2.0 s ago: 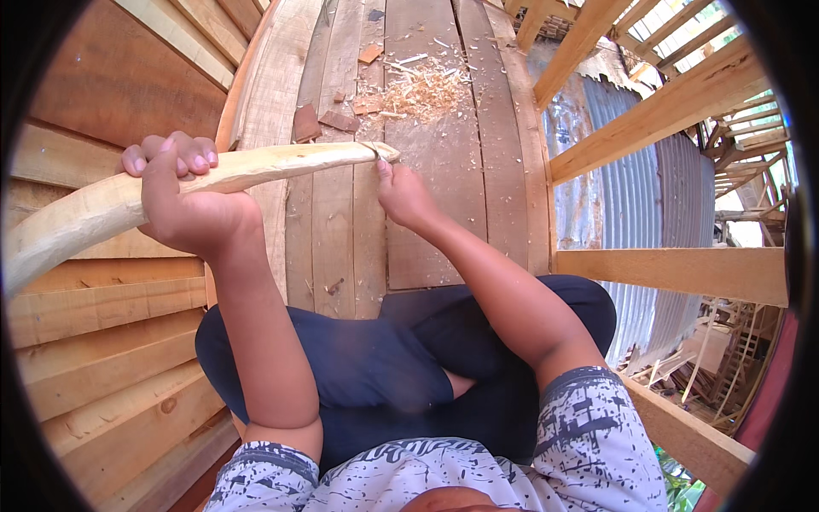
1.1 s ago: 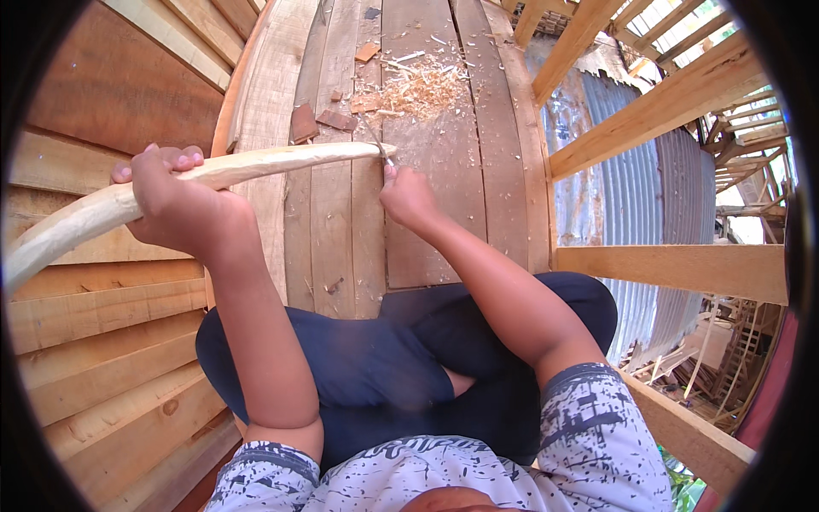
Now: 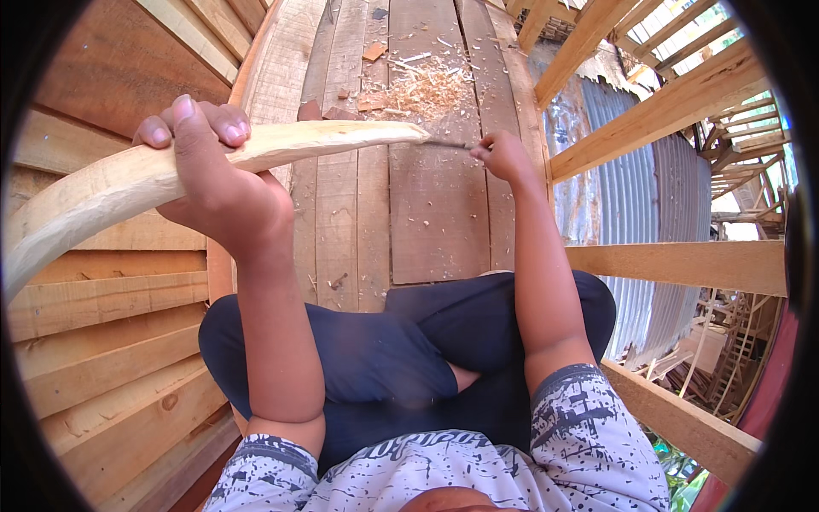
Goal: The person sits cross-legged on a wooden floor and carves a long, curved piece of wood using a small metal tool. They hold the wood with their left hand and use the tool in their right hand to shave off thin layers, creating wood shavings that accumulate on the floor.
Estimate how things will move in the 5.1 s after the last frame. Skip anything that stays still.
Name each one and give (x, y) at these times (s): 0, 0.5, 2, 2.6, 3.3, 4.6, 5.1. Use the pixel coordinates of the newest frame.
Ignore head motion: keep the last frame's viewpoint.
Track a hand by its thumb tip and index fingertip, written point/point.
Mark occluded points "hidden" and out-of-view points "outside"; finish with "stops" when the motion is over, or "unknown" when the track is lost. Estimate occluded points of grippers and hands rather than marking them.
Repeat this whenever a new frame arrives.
long curved wooden piece: (256, 145) (280, 147) (343, 180) (321, 172) (250, 160) (248, 152) (285, 150)
small metal carving knife: (458, 145) (472, 149) (490, 125) (409, 142) (404, 128) (348, 147) (360, 140)
left hand: (196, 100)/(172, 136) (204, 88)/(190, 138) (272, 177)/(214, 163) (257, 163)/(207, 114) (192, 195)/(150, 142) (139, 128)/(162, 149) (162, 123)/(194, 148)
right hand: (473, 163)/(481, 154) (485, 168)/(487, 158) (500, 137)/(507, 139) (407, 139)/(415, 159) (419, 135)/(438, 162) (360, 152)/(372, 181) (363, 145)/(369, 170)

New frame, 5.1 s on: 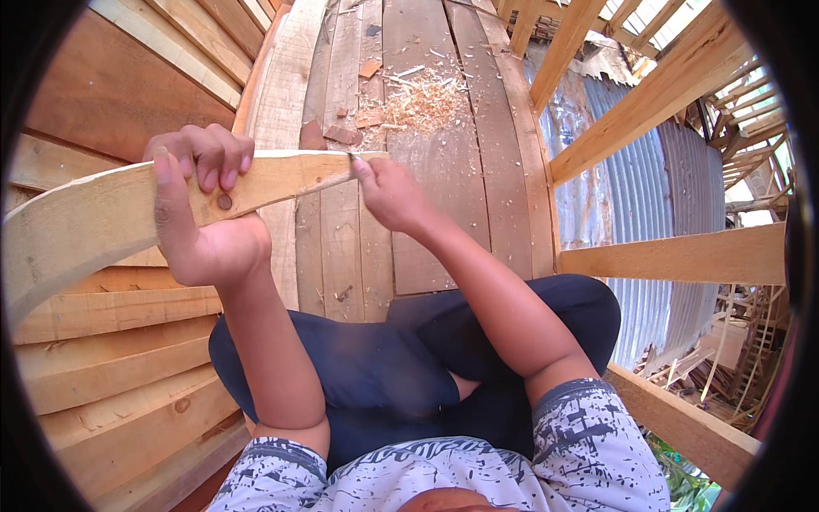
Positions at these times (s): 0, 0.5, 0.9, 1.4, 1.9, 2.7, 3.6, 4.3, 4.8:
small metal carving knife: (352, 157) (356, 160) (360, 162) (356, 160) (361, 161) (331, 149) (379, 146) (388, 156) (352, 160)
left hand: (158, 163)/(187, 181) (153, 161)/(181, 178) (165, 165)/(189, 178) (164, 166)/(181, 184) (166, 173)/(187, 181) (167, 181)/(184, 190) (172, 174)/(190, 180) (175, 176)/(191, 181) (164, 188)/(177, 198)
right hand: (354, 163)/(364, 186) (360, 163)/(371, 186) (371, 162)/(379, 183) (358, 164)/(370, 188) (369, 163)/(379, 189) (359, 162)/(369, 188) (383, 159)/(394, 184) (393, 162)/(395, 181) (365, 164)/(376, 188)

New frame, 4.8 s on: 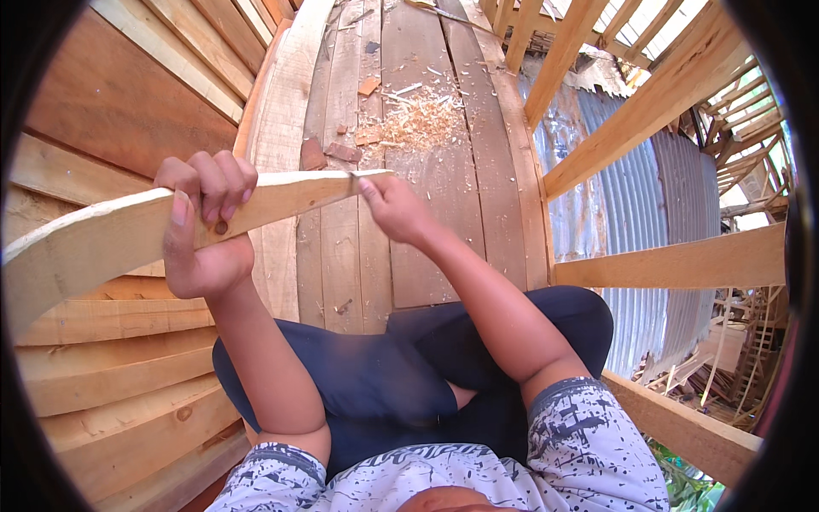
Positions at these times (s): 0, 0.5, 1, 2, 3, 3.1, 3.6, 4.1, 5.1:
long curved wooden piece: (264, 200) (257, 201) (258, 198) (263, 194) (263, 192) (253, 199) (260, 191) (255, 199) (236, 196)
small metal carving knife: (354, 177) (374, 180) (378, 179) (361, 177) (383, 179) (350, 183) (378, 168) (317, 176) (316, 184)
left hand: (182, 202)/(192, 212) (174, 199)/(188, 208) (178, 201)/(191, 210) (187, 181)/(198, 193) (190, 182)/(194, 198) (184, 189)/(189, 203) (182, 183)/(189, 195) (180, 195)/(188, 203) (162, 178)/(173, 191)
right hand: (367, 181)/(377, 204) (382, 182)/(397, 206) (381, 183)/(393, 205) (359, 181)/(371, 205) (379, 183)/(388, 207) (362, 186)/(375, 208) (375, 183)/(382, 207) (347, 188)/(360, 211) (337, 200)/(351, 215)

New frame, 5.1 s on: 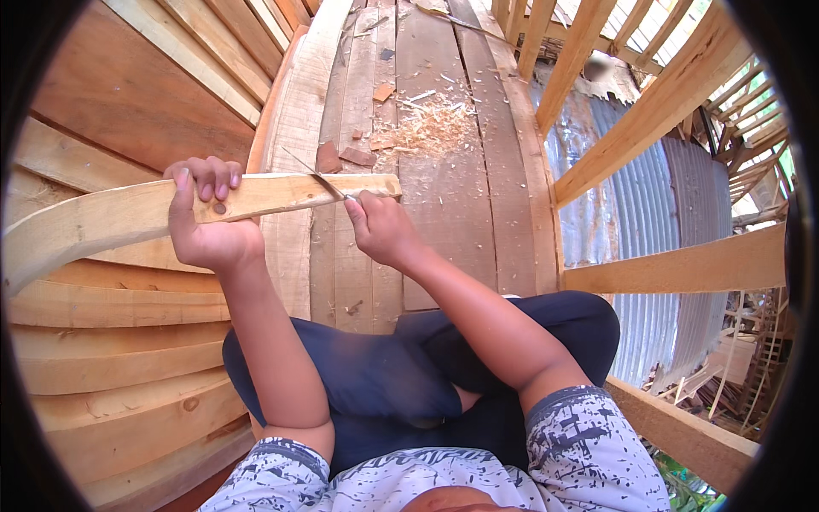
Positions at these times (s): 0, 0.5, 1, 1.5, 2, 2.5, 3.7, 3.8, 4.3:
long curved wooden piece: (251, 195) (261, 199) (282, 192) (288, 195) (286, 190) (274, 198) (277, 187) (273, 192) (288, 191)
small metal carving knife: (329, 187) (341, 183) (375, 181) (389, 183) (400, 187) (373, 183) (370, 177) (354, 181) (333, 175)
left hand: (182, 175)/(191, 188) (200, 172)/(205, 186) (216, 172)/(220, 183) (225, 182)/(225, 192) (217, 180)/(220, 189) (213, 185)/(215, 195) (210, 181)/(215, 187) (210, 189)/(215, 193) (225, 161)/(231, 180)
right hand: (348, 202)/(362, 218) (357, 189)/(370, 210) (381, 185)/(387, 205) (397, 186)/(405, 203) (401, 190)/(409, 205) (395, 193)/(404, 207) (382, 186)/(392, 210) (366, 186)/(378, 210) (348, 189)/(356, 209)

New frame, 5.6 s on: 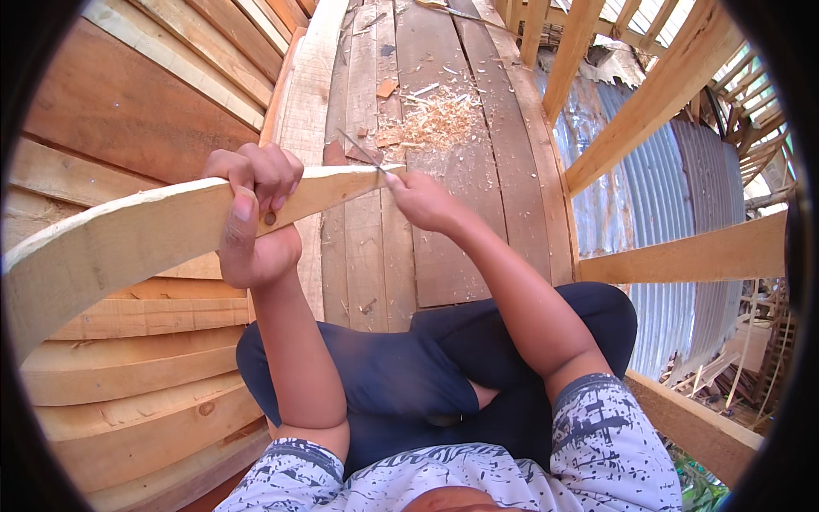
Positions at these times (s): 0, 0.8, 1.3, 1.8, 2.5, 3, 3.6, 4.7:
small metal carving knife: (375, 164) (353, 171) (387, 170) (353, 159) (339, 173) (376, 163) (359, 170) (388, 172)
left hand: (245, 195)/(246, 196) (231, 209)/(229, 207) (226, 201)/(225, 200) (235, 209)/(231, 206) (225, 199)/(225, 202) (233, 180)/(239, 183) (233, 187)/(234, 192) (231, 197)/(228, 200)
right hand: (393, 176)/(405, 202) (371, 179)/(381, 201) (393, 177)/(403, 201) (379, 175)/(386, 199) (369, 180)/(378, 207) (383, 178)/(392, 195) (371, 181)/(380, 202) (389, 177)/(395, 201)

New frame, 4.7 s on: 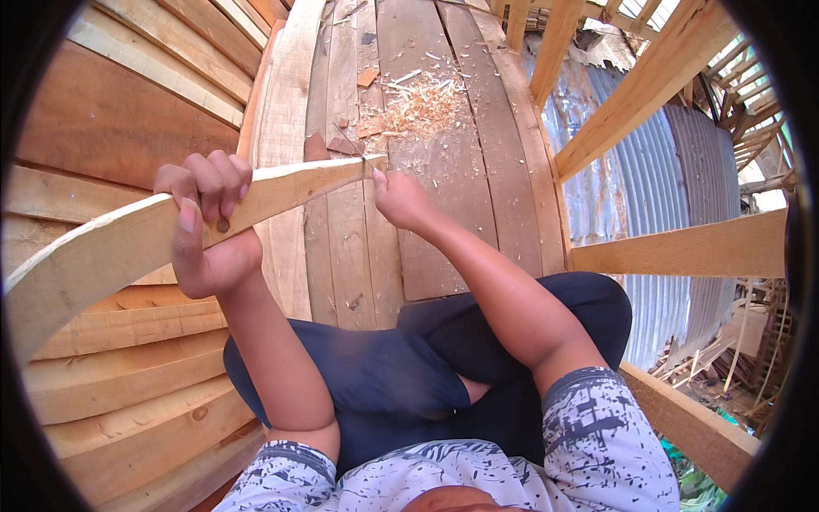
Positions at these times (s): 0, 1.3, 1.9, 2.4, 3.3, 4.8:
long curved wooden piece: (260, 195) (260, 195) (263, 210) (265, 199) (256, 209) (245, 207)
small metal carving knife: (366, 165) (358, 165) (330, 177) (366, 158) (329, 171) (353, 168)
left hand: (190, 212)/(191, 213) (191, 220)/(191, 218) (195, 266)/(193, 251) (191, 254)/(191, 240) (185, 254)/(186, 241) (183, 236)/(188, 225)
right hand: (367, 171)/(375, 195) (363, 174)/(370, 191) (348, 180)/(362, 202) (371, 174)/(380, 196) (353, 176)/(367, 198) (370, 174)/(383, 195)

